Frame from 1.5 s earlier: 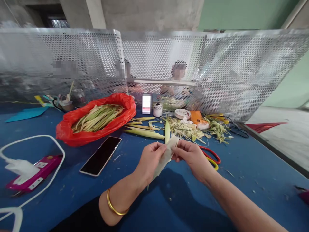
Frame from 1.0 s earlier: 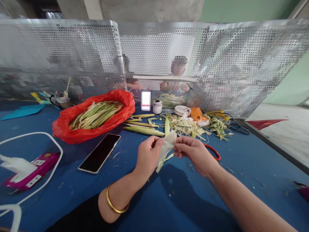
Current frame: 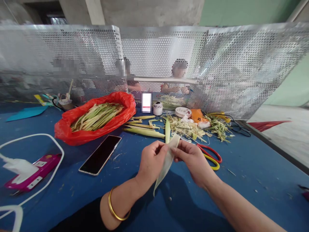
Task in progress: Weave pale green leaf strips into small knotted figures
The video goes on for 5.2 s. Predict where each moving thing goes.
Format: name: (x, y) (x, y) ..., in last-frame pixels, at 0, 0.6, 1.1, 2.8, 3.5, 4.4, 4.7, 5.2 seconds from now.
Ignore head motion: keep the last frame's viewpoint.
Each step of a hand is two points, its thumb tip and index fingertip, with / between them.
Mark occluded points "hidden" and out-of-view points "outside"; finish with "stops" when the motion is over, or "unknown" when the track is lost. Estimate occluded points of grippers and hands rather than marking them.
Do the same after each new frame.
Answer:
pale green leaf strip: (167, 160) (171, 157) (169, 160) hidden (212, 111) (184, 151) (175, 155) (172, 148)
left hand: (168, 146)/(169, 153) (170, 148)/(169, 150) (171, 148)/(169, 151) (182, 169)/(180, 173) (177, 160)/(176, 164) (177, 158)/(174, 164) (171, 157)/(169, 164) (171, 148)/(166, 152)

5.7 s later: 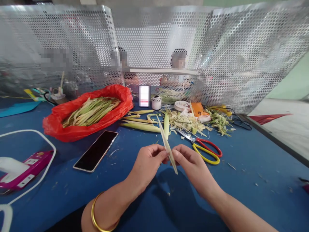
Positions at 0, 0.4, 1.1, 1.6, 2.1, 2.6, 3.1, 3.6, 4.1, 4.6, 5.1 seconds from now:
pale green leaf strip: (168, 148) (175, 156) (172, 153) (171, 154) (166, 146) (166, 146) (166, 145) (168, 147) (170, 150) (167, 149) (167, 148)
left hand: (171, 152)/(170, 158) (175, 159)/(176, 165) (169, 155)/(170, 154) (172, 159)/(174, 153) (171, 157)/(172, 147) (169, 154)/(170, 144) (172, 155)/(168, 142) (173, 155)/(170, 142) (175, 157)/(172, 144) (172, 154)/(169, 142) (172, 156)/(169, 143)
right hand: (169, 151)/(173, 158) (170, 152)/(173, 159) (174, 152)/(178, 150) (179, 158)/(167, 150) (175, 158)/(166, 156) (174, 161)/(167, 163) (172, 157)/(171, 160) (171, 155)/(174, 151) (173, 155)/(179, 155) (179, 156)/(173, 159) (176, 154)/(172, 159)

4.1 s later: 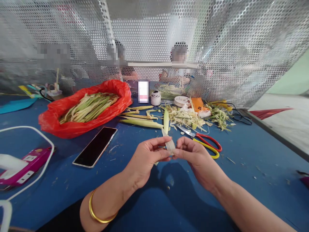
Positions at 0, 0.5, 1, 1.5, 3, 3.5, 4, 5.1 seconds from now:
right hand: (172, 150)/(179, 150) (179, 150)/(173, 153) (175, 149)/(172, 154) (173, 149)/(176, 149) (175, 149)/(175, 155) (172, 148)/(175, 150) (173, 148)/(171, 151) (172, 149)/(172, 152)

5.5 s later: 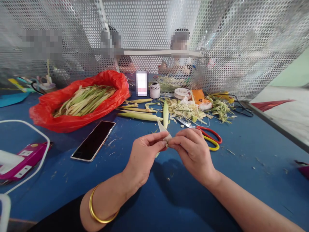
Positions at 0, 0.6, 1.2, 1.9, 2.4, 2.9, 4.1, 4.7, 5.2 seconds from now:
pale green leaf strip: (166, 135) (168, 136) (169, 137) (170, 136) (168, 134) (177, 142) (166, 131) (182, 142) (171, 133)
left hand: (170, 141)/(169, 133) (171, 144)/(172, 135) (172, 144)/(173, 135) (173, 141)/(171, 136) (169, 139)/(165, 132) (172, 139)/(168, 138) (171, 139)/(169, 139) (171, 142)/(171, 141) (170, 138)/(168, 139)
right hand: (173, 140)/(170, 145) (174, 143)/(172, 148) (172, 142)/(176, 138) (174, 140)/(178, 139) (173, 143)/(171, 146) (173, 142)/(173, 145) (173, 142)/(171, 144) (175, 140)/(177, 139) (173, 142)/(171, 141)

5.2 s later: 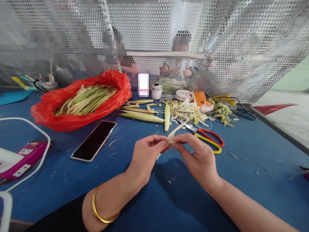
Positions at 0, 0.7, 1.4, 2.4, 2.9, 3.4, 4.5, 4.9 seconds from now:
pale green leaf strip: (173, 135) (179, 137) (172, 134) (170, 136) (174, 139) (179, 137) (179, 138) (172, 136)

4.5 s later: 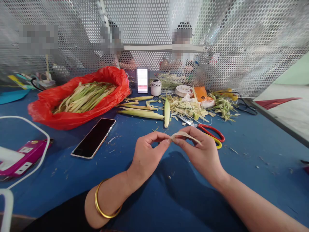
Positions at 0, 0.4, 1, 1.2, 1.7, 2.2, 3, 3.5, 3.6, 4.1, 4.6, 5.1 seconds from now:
pale green leaf strip: (179, 134) (171, 132) (169, 135) (174, 136) (175, 143) (170, 136) (171, 135) (173, 135) (170, 134) (172, 134) (174, 136) (173, 136)

